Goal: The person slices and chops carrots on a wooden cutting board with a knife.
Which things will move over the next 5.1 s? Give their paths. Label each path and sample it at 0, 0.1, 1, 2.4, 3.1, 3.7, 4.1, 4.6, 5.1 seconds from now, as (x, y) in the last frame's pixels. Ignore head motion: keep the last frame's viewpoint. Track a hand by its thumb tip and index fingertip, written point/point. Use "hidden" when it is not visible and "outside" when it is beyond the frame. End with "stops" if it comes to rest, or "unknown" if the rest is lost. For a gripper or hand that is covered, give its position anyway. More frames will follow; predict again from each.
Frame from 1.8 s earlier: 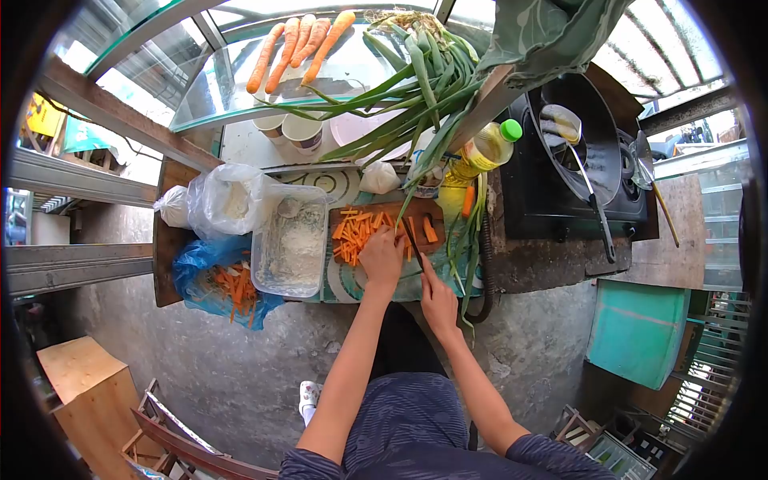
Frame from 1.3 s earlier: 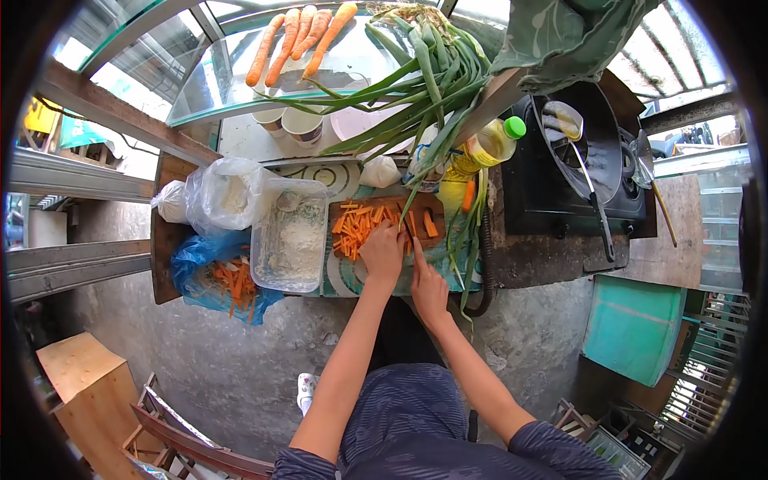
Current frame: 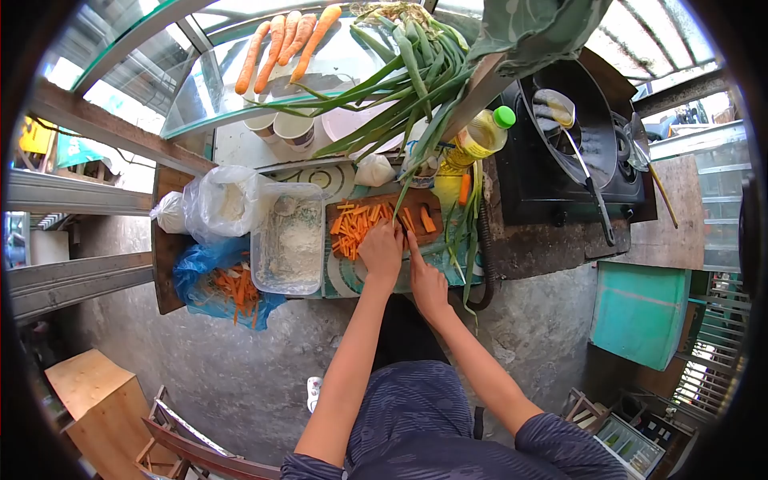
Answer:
kitchen knife: (406, 228) (406, 228) (424, 234) (424, 239) (413, 231) (406, 239) (453, 241) (439, 239) (416, 243)
partly sliced carrot piece: (402, 236) (401, 236) (405, 221) (407, 219) (409, 220) (397, 238) hidden hidden hidden
short carrot wedge: (427, 220) (427, 220) (427, 220) (427, 220) (427, 220) (427, 220) (427, 217) (403, 227) (408, 230)
left hand: (399, 230)/(395, 229) (399, 228)/(394, 229) (399, 217)/(391, 218) (399, 225)/(397, 218) (400, 223)/(395, 221) (395, 210)/(394, 206) (434, 220)/(419, 219) (408, 227)/(398, 230) (413, 232)/(405, 235)
right hand: (416, 265)/(415, 233) (421, 267)/(417, 234) (431, 251)/(429, 230) (429, 271)/(434, 245) (418, 264)/(423, 236) (410, 271)/(414, 243) (454, 275)/(461, 251) (448, 272)/(446, 253) (424, 271)/(423, 252)

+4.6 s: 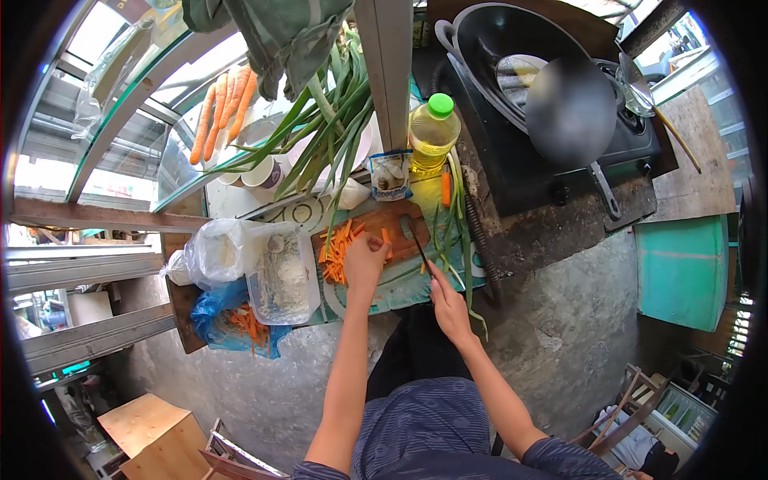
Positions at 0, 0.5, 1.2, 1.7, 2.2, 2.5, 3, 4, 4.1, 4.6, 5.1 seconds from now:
kitchen knife: (420, 250) (399, 257) (400, 253) (397, 252) (401, 253) (399, 255) (394, 249) stops
right hand: (434, 283)/(431, 262) (411, 284)/(409, 265) (416, 286)/(414, 264) (413, 288)/(406, 260) (410, 277)/(409, 254) (412, 285)/(410, 263) (409, 281)/(404, 254) (408, 282)/(404, 255) stops

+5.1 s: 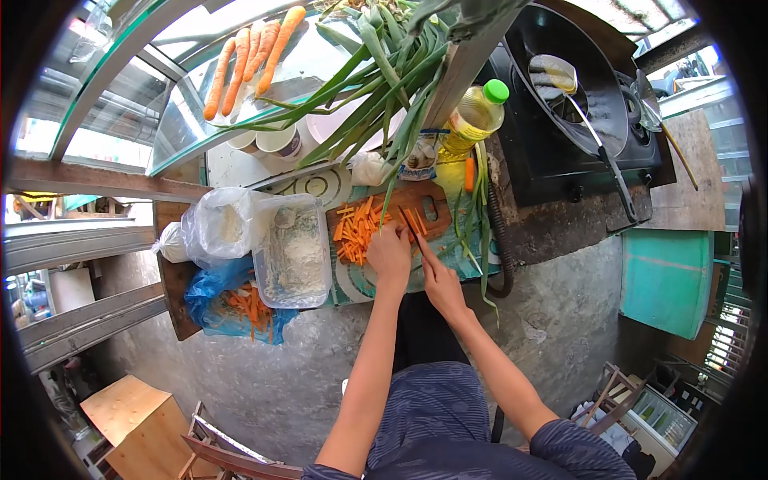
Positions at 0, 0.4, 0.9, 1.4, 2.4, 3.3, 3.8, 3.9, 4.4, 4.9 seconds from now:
kitchen knife: (413, 233) (409, 225) (415, 235) (414, 234) (452, 222) (419, 230) (412, 230) (412, 231) (417, 235) (509, 252)
left hand: (404, 229)/(400, 231) (406, 230)/(401, 231) (407, 232)/(401, 233) (405, 233)/(401, 234) (406, 230)/(419, 216) (405, 227)/(402, 220) (405, 228)/(399, 223) (404, 226)/(397, 225) (397, 218)/(388, 214) (478, 180)/(465, 176)
right hand: (426, 263)/(423, 236) (419, 261)/(419, 230) (425, 263)/(424, 239) (424, 269)/(424, 239) (457, 245)/(454, 223) (431, 266)/(429, 237) (422, 267)/(422, 236) (423, 264)/(425, 235) (423, 269)/(425, 238) (507, 286)/(514, 264)

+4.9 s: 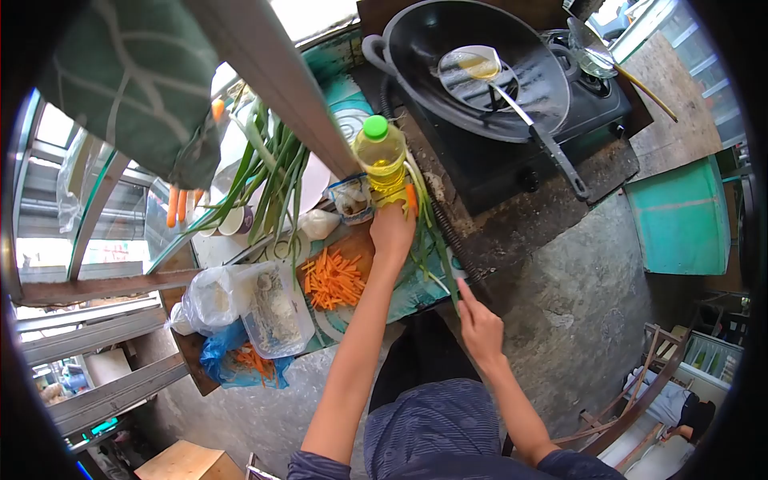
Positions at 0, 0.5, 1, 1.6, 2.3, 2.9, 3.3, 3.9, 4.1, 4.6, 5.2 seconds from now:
kitchen knife: (455, 270) (502, 259) (393, 259) (377, 271) (367, 261) (369, 257) (375, 264) (390, 260) (389, 255) (380, 270) (388, 263)
thick carrot chunk: (412, 199) (403, 200) (361, 263) (366, 260) (362, 259) (363, 255) (370, 261) stops
left hand: (412, 207)/(402, 206) (417, 204)/(406, 203) (363, 260)/(352, 258) (365, 259)/(357, 256) (361, 257)/(360, 263) (363, 257)/(362, 266) (375, 263)/(369, 274) (372, 261)/(367, 267) (368, 261)/(362, 262) (368, 261)/(363, 261) (369, 265)/(367, 248)
right hand: (462, 303)/(462, 280) (506, 290)/(510, 265) (408, 284)/(403, 262) (393, 296)/(388, 272) (382, 291)/(376, 264) (379, 285)/(376, 259) (385, 294)/(383, 266) (402, 281)/(403, 261) (400, 270)/(399, 256) (399, 289)/(395, 277) (405, 280)/(400, 278)

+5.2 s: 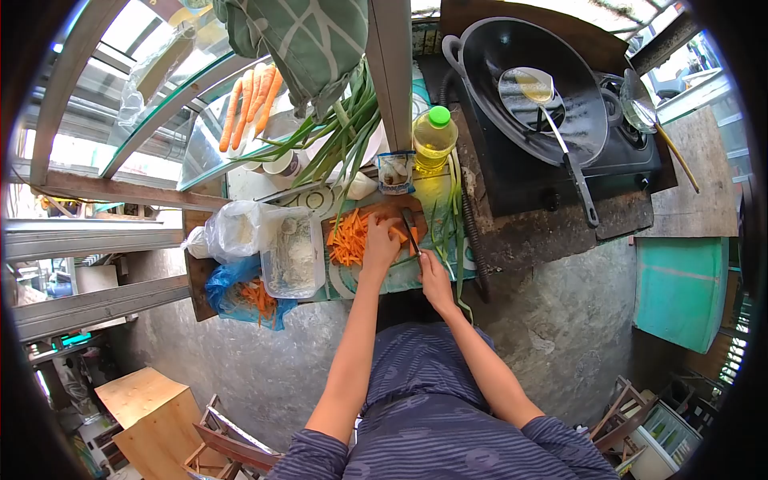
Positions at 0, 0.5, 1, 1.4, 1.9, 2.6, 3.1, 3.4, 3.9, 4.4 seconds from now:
thick carrot chunk: (397, 234) (390, 225) (394, 229) (394, 228) (394, 227) (393, 225) (391, 222) (383, 224) (392, 228) (392, 230)
left hand: (393, 234)/(396, 218) (392, 228)/(383, 226) (394, 227)/(391, 232) (394, 226)/(393, 232) (393, 225)/(392, 232) (394, 226)/(388, 225) (396, 224)/(385, 223) (390, 227)/(380, 222) (390, 225)/(383, 228) (389, 226)/(386, 228)
right hand: (423, 255)/(418, 253) (426, 253)/(421, 249) (411, 255)/(409, 242) (417, 265)/(413, 251) (415, 265)/(413, 248) (418, 256)/(412, 245) (415, 252)/(410, 242) (412, 251)/(409, 238) (412, 253)/(410, 239) (413, 258)/(409, 247)

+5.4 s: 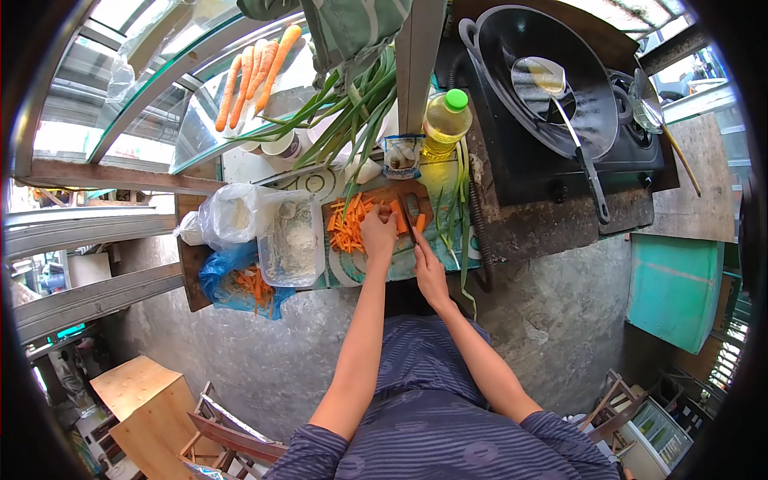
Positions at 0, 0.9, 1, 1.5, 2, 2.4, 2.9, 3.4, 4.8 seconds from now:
kitchen knife: (409, 224) (417, 215) (418, 215) (400, 238) (401, 245) (404, 241) (418, 240) (414, 241) (439, 295)
thick carrot chunk: (398, 216) (395, 209) (399, 215) (399, 228) (412, 237) (418, 236) (423, 233) (421, 232) (435, 295)
left hand: (393, 213)/(388, 211) (401, 211)/(389, 208) (402, 211)/(393, 207) (397, 210)/(404, 217) (411, 212)/(415, 225) (420, 210)/(421, 223) (425, 200)/(424, 219) (425, 198)/(423, 216) (416, 244)/(430, 268)
right hand: (416, 248)/(416, 229) (430, 240)/(423, 226) (432, 239)/(424, 226) (417, 265)/(419, 233) (422, 280)/(423, 245) (428, 286)/(425, 250) (435, 281)/(433, 241) (433, 279)/(431, 238) (438, 329)/(445, 287)

